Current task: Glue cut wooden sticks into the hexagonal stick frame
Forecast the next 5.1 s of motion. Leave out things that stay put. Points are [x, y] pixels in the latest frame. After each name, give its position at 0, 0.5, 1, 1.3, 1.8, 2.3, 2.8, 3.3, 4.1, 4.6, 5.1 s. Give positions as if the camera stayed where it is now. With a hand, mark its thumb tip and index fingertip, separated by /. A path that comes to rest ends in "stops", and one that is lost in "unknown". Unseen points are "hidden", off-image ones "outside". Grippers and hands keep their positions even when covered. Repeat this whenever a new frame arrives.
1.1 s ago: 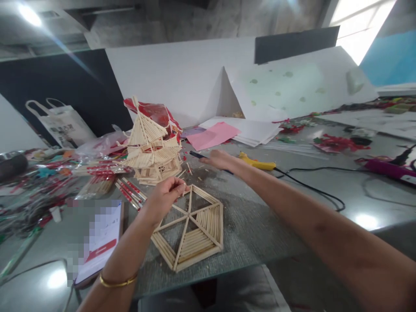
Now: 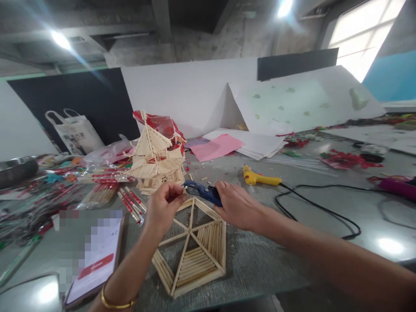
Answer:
blue-handled cutting pliers: [213, 196] [212, 198] [211, 199] [211, 199] [209, 199] [209, 200] [209, 200] [209, 197] [210, 196] [206, 192] [204, 185]
short wooden stick piece: [183, 188] [181, 189] [180, 189] [180, 187] [179, 187] [179, 187] [178, 186] [180, 187] [178, 187] [176, 187] [175, 186]
left hand: [189, 196]/[182, 193] [188, 196]/[179, 192] [187, 194]/[177, 189] stops
right hand: [217, 203]/[216, 196] [212, 205]/[216, 200] [211, 205]/[215, 201] [207, 204]/[214, 202] [207, 204]/[212, 203] [207, 204]/[212, 203] [207, 205]/[212, 203] [207, 202]/[213, 202] [195, 206]/[210, 206] [196, 202]/[206, 198] [203, 197]/[206, 192]

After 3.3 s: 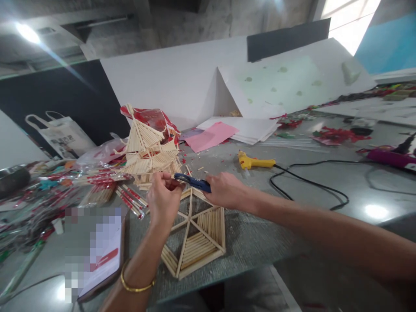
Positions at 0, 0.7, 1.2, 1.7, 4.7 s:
blue-handled cutting pliers: [206, 185] [206, 184] [202, 180] [200, 174] hidden
left hand: [182, 184]/[171, 178] [181, 183]/[171, 179] [181, 182]/[170, 182] [182, 181]/[171, 179] [164, 172]/[155, 172]
right hand: [204, 190]/[210, 189] [192, 195]/[207, 194] [192, 191]/[203, 186] [199, 186]/[203, 181] unknown

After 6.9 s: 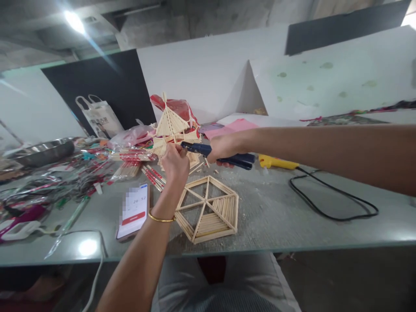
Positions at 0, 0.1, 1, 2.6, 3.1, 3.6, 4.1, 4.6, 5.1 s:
blue-handled cutting pliers: [214, 154] [214, 154] [206, 152] [210, 159] [211, 161] [215, 160] [216, 160] [216, 160] [227, 157]

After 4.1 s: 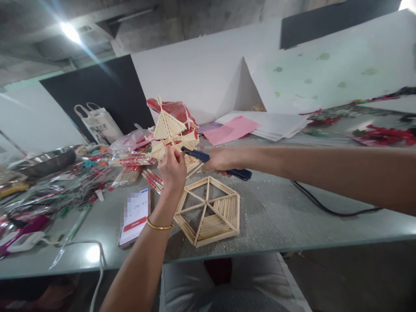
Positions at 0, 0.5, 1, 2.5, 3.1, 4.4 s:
blue-handled cutting pliers: [214, 162] [213, 161] [225, 158] [226, 153] [221, 152] [221, 153]
short wooden stick piece: hidden hidden [185, 158] [189, 158] [211, 198] [212, 209]
left hand: [181, 154]/[180, 159] [183, 153]/[183, 157] [187, 157]/[180, 158] [189, 159]/[186, 158] [210, 197]/[210, 199] [211, 212]/[208, 211]
right hand: [207, 170]/[212, 171] [206, 169]/[211, 171] [215, 165]/[224, 168] [218, 161]/[225, 163] [208, 156]/[219, 151] [222, 178]/[223, 173]

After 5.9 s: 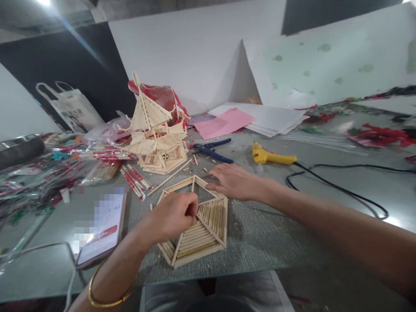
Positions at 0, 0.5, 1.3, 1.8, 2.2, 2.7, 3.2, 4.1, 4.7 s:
right hand: [206, 186]/[211, 179] [207, 189]/[212, 181] [206, 189]/[213, 182] [201, 193]/[209, 189] [202, 196]/[208, 189] stops

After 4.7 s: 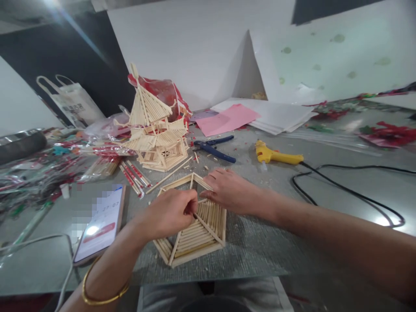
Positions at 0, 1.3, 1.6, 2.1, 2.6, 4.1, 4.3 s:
left hand: [186, 216]/[192, 216] [186, 216]/[191, 214] [186, 215]/[191, 214] [186, 216]/[191, 218] [194, 215]/[193, 228] [190, 219]/[189, 224] [189, 219]/[188, 225]

